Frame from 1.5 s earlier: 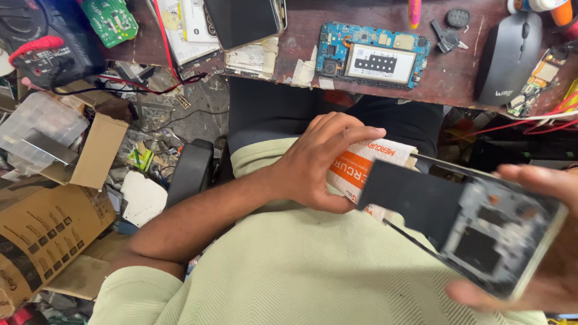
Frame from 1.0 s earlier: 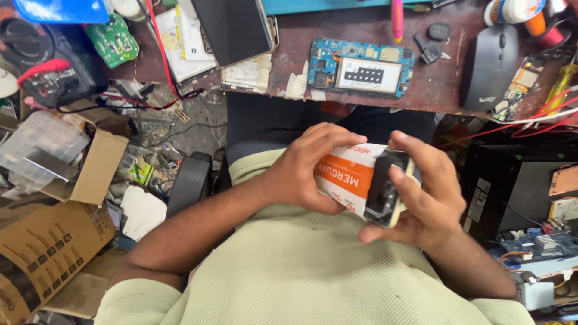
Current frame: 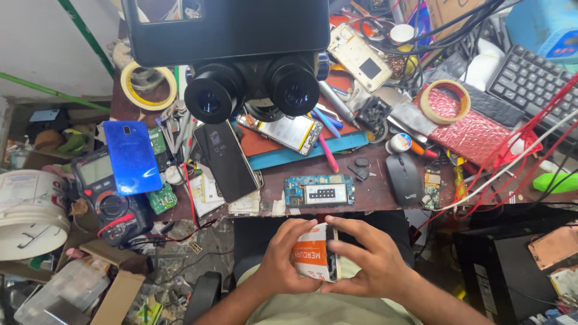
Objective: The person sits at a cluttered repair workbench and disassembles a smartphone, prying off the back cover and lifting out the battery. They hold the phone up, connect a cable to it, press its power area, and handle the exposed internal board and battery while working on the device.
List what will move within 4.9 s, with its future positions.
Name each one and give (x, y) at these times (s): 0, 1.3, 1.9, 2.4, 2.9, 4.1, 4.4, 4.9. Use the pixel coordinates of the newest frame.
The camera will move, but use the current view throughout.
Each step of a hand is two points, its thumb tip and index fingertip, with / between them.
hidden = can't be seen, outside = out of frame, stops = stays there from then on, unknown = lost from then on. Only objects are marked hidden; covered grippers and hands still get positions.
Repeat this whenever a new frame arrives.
orange and white Mercury sleeve: (311, 254) (311, 252) (313, 256) (317, 259) (308, 251) (292, 257) stops
gold-edged phone frame: (332, 255) (333, 252) (336, 254) (337, 257) (326, 249) (312, 276) (307, 274) (300, 251)
left hand: (319, 278)/(314, 221) (322, 278)/(315, 222) (328, 280)/(320, 224) (329, 280)/(321, 227) (324, 272)/(304, 220) (322, 271)/(283, 249) (317, 262)/(282, 242) (303, 249)/(278, 229)
right hand: (324, 292)/(330, 241) (319, 288)/(341, 237) (330, 290)/(338, 234) outside (482, 7)/outside (325, 287)/(308, 267) (324, 279)/(313, 264) (327, 264)/(315, 227)

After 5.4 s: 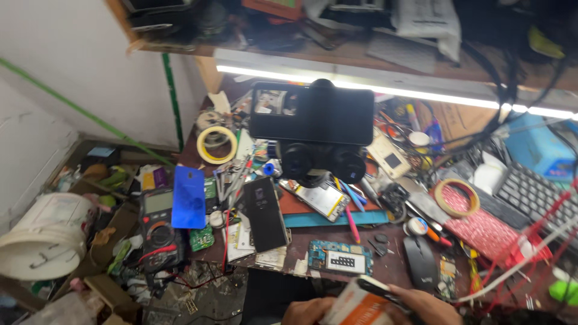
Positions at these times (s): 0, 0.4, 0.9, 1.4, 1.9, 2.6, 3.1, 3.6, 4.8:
orange and white Mercury sleeve: (359, 309) (392, 298) (385, 297) (382, 308) (351, 317) outside outside outside outside
gold-edged phone frame: (379, 290) (419, 279) (405, 281) (400, 290) (361, 303) outside outside outside outside
left hand: (335, 319)/(335, 302) (328, 310)/(308, 318) (337, 308)/(328, 316) (339, 310)/(334, 299) outside/(337, 294) outside/(347, 318) outside outside outside
right hand: (388, 307)/(393, 287) (426, 290)/(435, 275) (414, 294)/(423, 277) (412, 301)/(421, 289) (378, 313)/(386, 290) outside/(362, 316) outside outside outside

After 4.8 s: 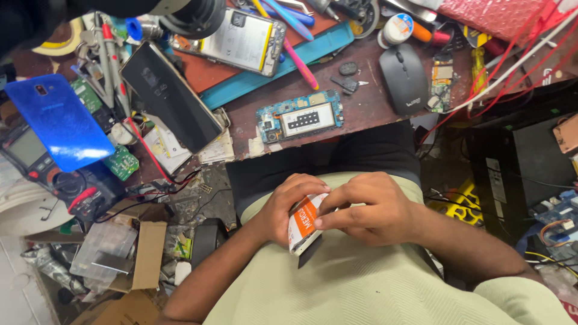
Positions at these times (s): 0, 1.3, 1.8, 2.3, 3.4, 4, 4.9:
orange and white Mercury sleeve: (303, 221) (282, 223) (288, 207) (294, 205) (319, 177) (329, 179) (328, 176)
gold-edged phone frame: (311, 240) (292, 227) (277, 204) (303, 209) (334, 172) (352, 175) (354, 164)
left hand: (318, 234)/(326, 190) (305, 242)/(311, 186) (298, 228)/(305, 175) (313, 225)/(311, 175) (333, 207)/(329, 157) (339, 210)/(334, 161) (340, 205)/(332, 155)
right hand: (336, 219)/(321, 224) (317, 220)/(310, 210) (319, 206)/(319, 177) (310, 229)/(307, 199) (341, 187)/(328, 186) (357, 173)/(360, 176) (348, 190)/(350, 168)

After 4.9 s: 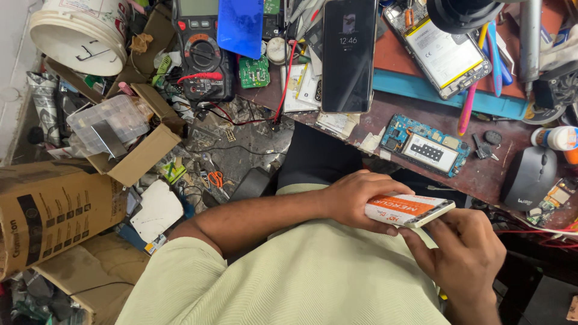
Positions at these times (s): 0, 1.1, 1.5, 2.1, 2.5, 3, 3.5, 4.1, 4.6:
orange and white Mercury sleeve: (398, 208) (403, 212) (398, 221) (383, 223) (377, 211) (368, 201) (383, 204) (399, 194) (401, 184)
gold-edged phone frame: (431, 213) (436, 223) (425, 238) (404, 240) (391, 223) (377, 209) (399, 214) (426, 197) (421, 182)
left hand: (394, 238)/(412, 193) (390, 242)/(413, 191) (385, 247)/(415, 197) (378, 246)/(408, 200) (375, 234)/(401, 190) (373, 223)/(394, 182) (378, 225)/(401, 184) (396, 222)/(409, 165) (403, 213)/(409, 154)
right hand: (405, 230)/(425, 214) (391, 237)/(415, 222) (390, 249)/(423, 247) (367, 260)/(407, 238) (365, 244)/(389, 220) (505, 210)/(570, 214) (477, 198)/(460, 209) (383, 210)/(437, 179) (376, 206)/(433, 162)

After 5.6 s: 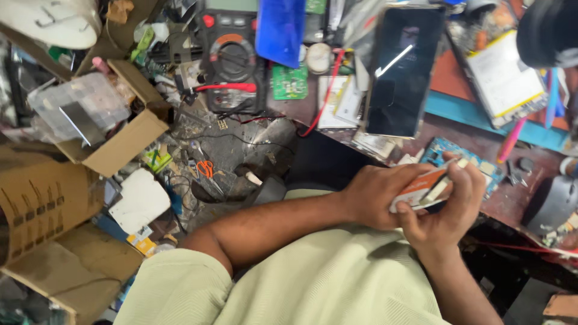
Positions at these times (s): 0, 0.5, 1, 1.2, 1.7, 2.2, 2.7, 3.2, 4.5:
orange and white Mercury sleeve: (415, 190) (389, 207) (419, 221) (431, 226) (439, 227) (426, 225) (421, 231) (420, 230) (438, 235)
gold-edged phone frame: (441, 184) (414, 213) (435, 224) (452, 231) (451, 232) (436, 226) (435, 235) (434, 236) (456, 241)
left hand: (420, 215)/(433, 166) (390, 234)/(410, 184) (420, 254)/(429, 201) (430, 261)/(441, 207) (431, 264)/(451, 206) (422, 264)/(438, 204) (415, 267)/(436, 209) (414, 269)/(434, 209) (427, 271)/(478, 209)
right hand: (393, 199)/(453, 165) (377, 226)/(450, 204) (402, 237)/(476, 214) (417, 245)/(495, 224) (535, 226)/(567, 212) outside outside outside outside

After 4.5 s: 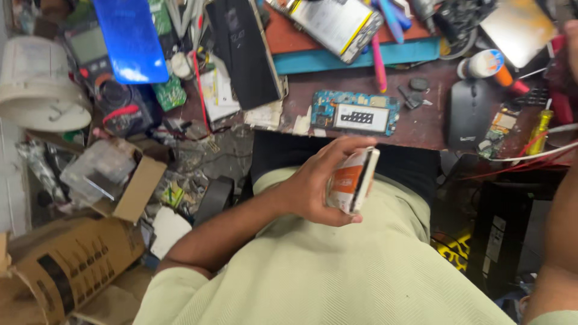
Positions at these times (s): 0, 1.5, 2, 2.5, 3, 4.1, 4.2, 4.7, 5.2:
orange and white Mercury sleeve: (347, 180) (333, 175) (326, 168) (328, 164) (327, 162) outside hidden hidden hidden
gold-edged phone frame: (365, 180) (369, 178) (367, 167) hidden hidden hidden hidden hidden hidden
black patterned phone back cover: hidden hidden (477, 160) (463, 161) (421, 151) outside outside hidden hidden
left hand: (355, 218)/(367, 142) (364, 204)/(344, 140) (360, 192)/(332, 136) (359, 187)/(334, 129) (354, 187)/(336, 127) (349, 174)/(321, 134) (354, 177)/(337, 141) (357, 169)/(357, 151) (344, 136)/(340, 131)
right hand: (507, 66)/(519, 52) (528, 76)/(534, 49) (469, 179)/(525, 152) (418, 181)/(477, 155) (426, 166)/(492, 143) outside unknown

